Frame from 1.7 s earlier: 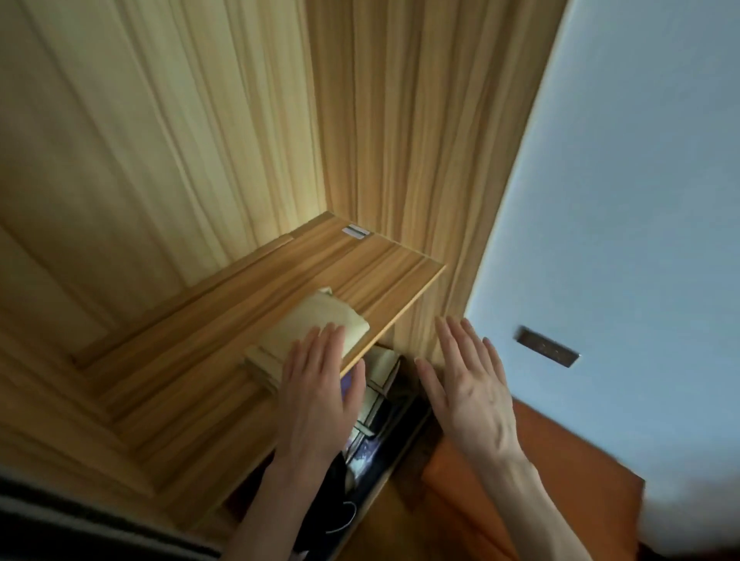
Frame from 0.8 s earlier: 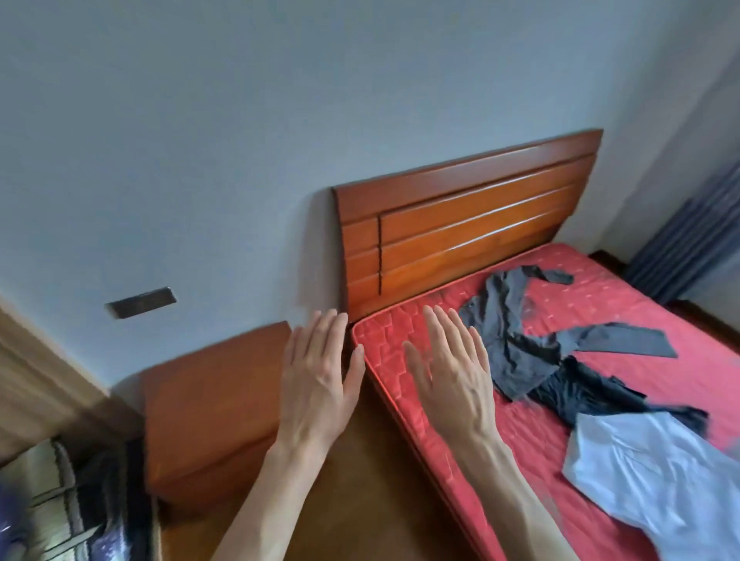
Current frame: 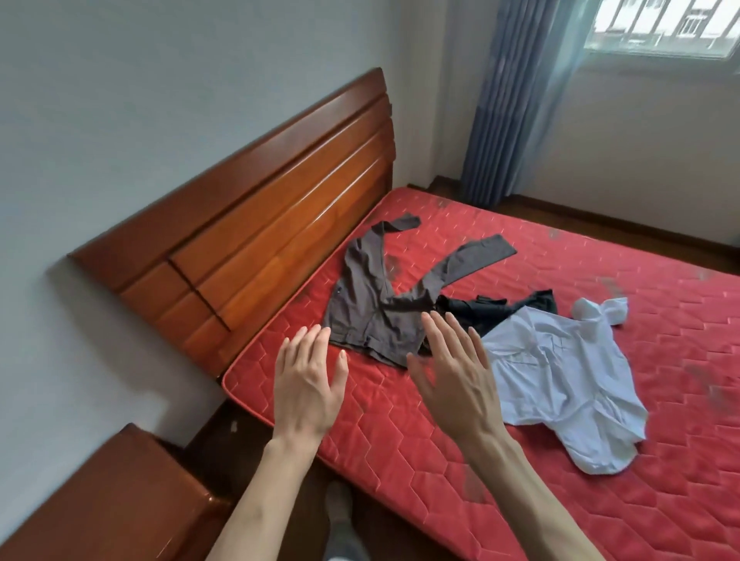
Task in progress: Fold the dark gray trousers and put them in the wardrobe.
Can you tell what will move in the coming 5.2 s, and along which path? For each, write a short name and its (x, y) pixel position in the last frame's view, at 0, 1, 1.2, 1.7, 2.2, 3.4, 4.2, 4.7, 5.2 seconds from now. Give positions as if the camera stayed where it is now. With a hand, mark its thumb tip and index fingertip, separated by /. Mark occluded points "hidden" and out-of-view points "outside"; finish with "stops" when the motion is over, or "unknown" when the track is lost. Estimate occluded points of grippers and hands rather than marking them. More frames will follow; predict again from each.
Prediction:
dark gray trousers: (387, 301) (387, 301) (387, 301) (384, 302) (383, 309) (469, 252) (541, 166) (528, 209) (534, 205)
left hand: (340, 354)/(324, 334) (333, 333)/(333, 320) (336, 345)/(339, 331) (324, 340)/(333, 330) (315, 334)/(328, 329) (430, 120)/(433, 114) outside outside outside
right hand: (414, 353)/(429, 316) (378, 347)/(387, 326) (380, 358)/(386, 337) (395, 365)/(395, 356) (420, 351)/(415, 345) (637, 153)/(638, 147) outside outside outside

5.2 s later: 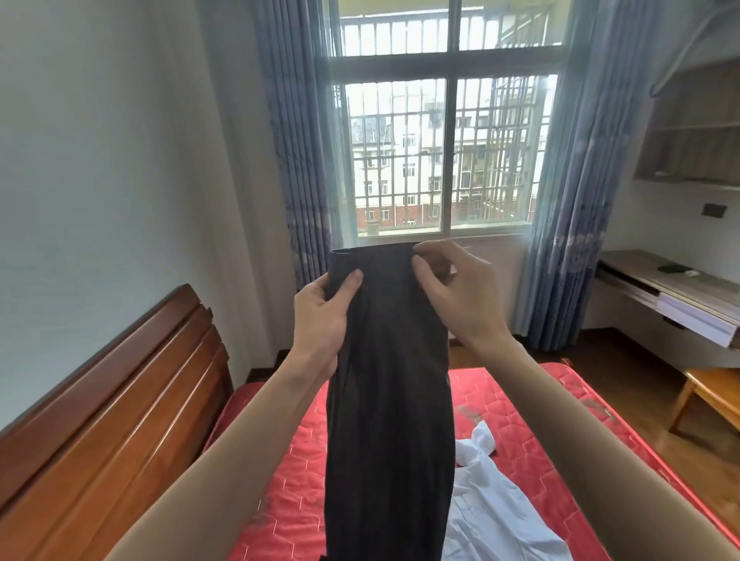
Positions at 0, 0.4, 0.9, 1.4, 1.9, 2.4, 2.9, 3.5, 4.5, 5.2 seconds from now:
dark gray trousers: (390, 428) (375, 418) (345, 421) (340, 435) (337, 442) (331, 447) (397, 430) (357, 446) (208, 445) (233, 374)
left hand: (358, 274)/(363, 271) (340, 267)/(341, 262) (314, 273)/(315, 267) (308, 294)/(313, 285) (300, 312)/(299, 307) (306, 305)/(316, 285) (304, 300)/(318, 287) (297, 336)/(300, 330) (165, 323)/(164, 318) (180, 349)/(186, 345)
right hand: (416, 259)/(415, 251) (412, 291)/(430, 213) (396, 304)/(404, 284) (385, 320)/(419, 311) (395, 327)/(396, 323) (402, 342)/(396, 333) (405, 282)/(423, 282) (365, 320)/(357, 315) (214, 314)/(221, 313) (240, 335)/(238, 336)

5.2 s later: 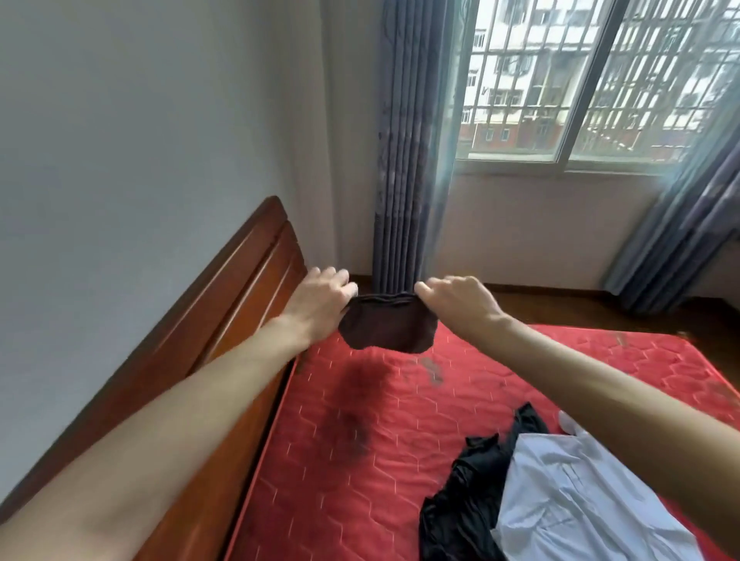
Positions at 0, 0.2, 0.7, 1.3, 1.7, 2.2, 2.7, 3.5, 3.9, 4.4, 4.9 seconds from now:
dark gray trousers: (387, 326) (393, 389) (396, 506) (394, 527) (394, 530) (394, 531) (395, 535) (396, 533) (396, 524) (396, 518) (395, 518)
left hand: (349, 296)/(351, 290) (343, 442)/(357, 422) outside outside outside outside outside outside outside outside outside
right hand: (435, 290)/(425, 290) (441, 416)/(429, 414) outside outside outside outside outside outside outside outside outside

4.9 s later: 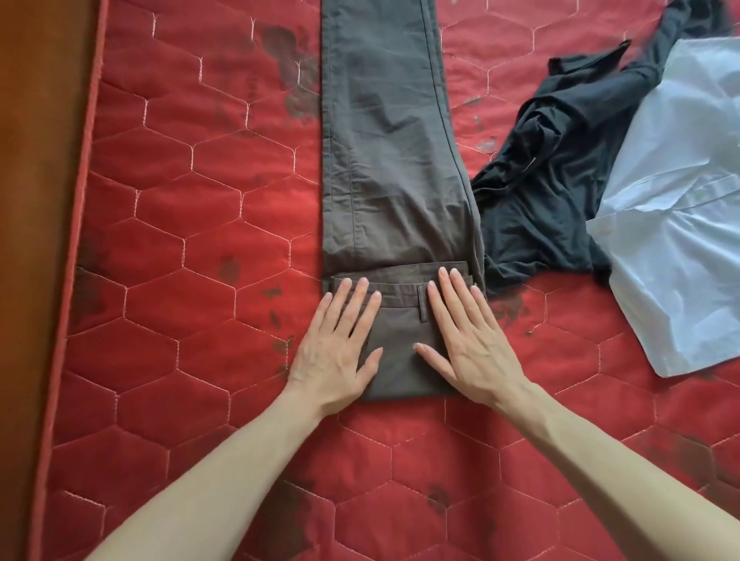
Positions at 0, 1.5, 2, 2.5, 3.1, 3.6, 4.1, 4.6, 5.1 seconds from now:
dark gray trousers: (397, 220) hidden (392, 283) (390, 278) (387, 275) (388, 274) (385, 291) (397, 365) (382, 334)

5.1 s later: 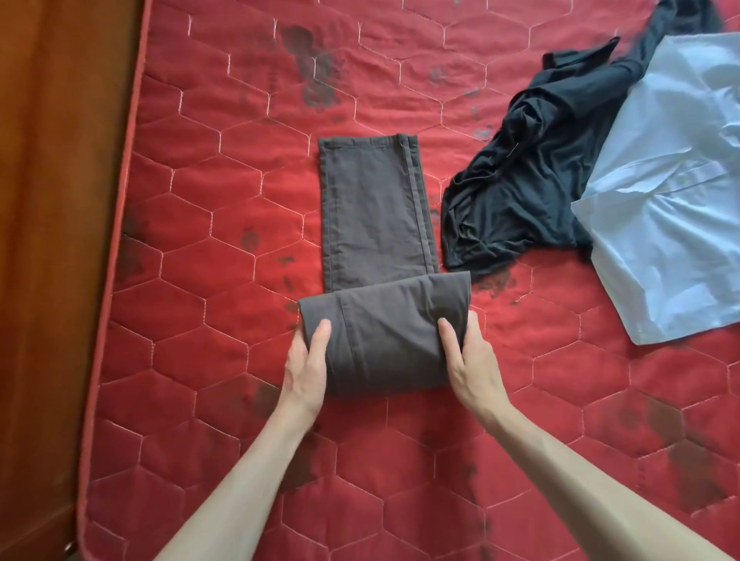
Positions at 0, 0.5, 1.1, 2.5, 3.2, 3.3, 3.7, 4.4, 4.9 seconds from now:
dark gray trousers: (382, 295) (386, 306) (384, 303) (379, 247) (378, 197) (380, 193) (380, 191) (384, 215) (385, 232)
left hand: (325, 320)/(326, 313) (338, 322)/(317, 318) (377, 354)/(361, 304) (325, 266)/(325, 271) (323, 194)/(316, 199) (323, 183)/(318, 188) (343, 177)/(323, 190) (343, 197)/(342, 210) (326, 218)/(316, 204)
right hand: (443, 321)/(449, 321) (447, 326)/(469, 319) (414, 335)/(439, 291) (448, 288)/(435, 273) (427, 171)/(434, 175) (429, 165)/(436, 172) (418, 163)/(439, 164) (411, 177)/(409, 189) (419, 222)/(427, 213)

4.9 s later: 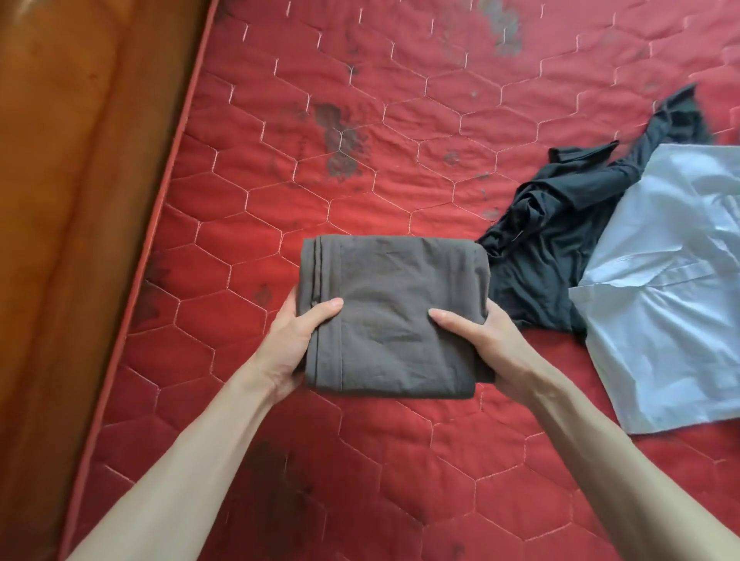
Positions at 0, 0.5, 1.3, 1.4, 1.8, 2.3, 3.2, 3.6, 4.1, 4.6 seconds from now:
dark gray trousers: (394, 316) (509, 341) hidden hidden hidden hidden hidden hidden hidden hidden
left hand: (342, 301)/(332, 279) (52, 333)/(127, 185) unknown

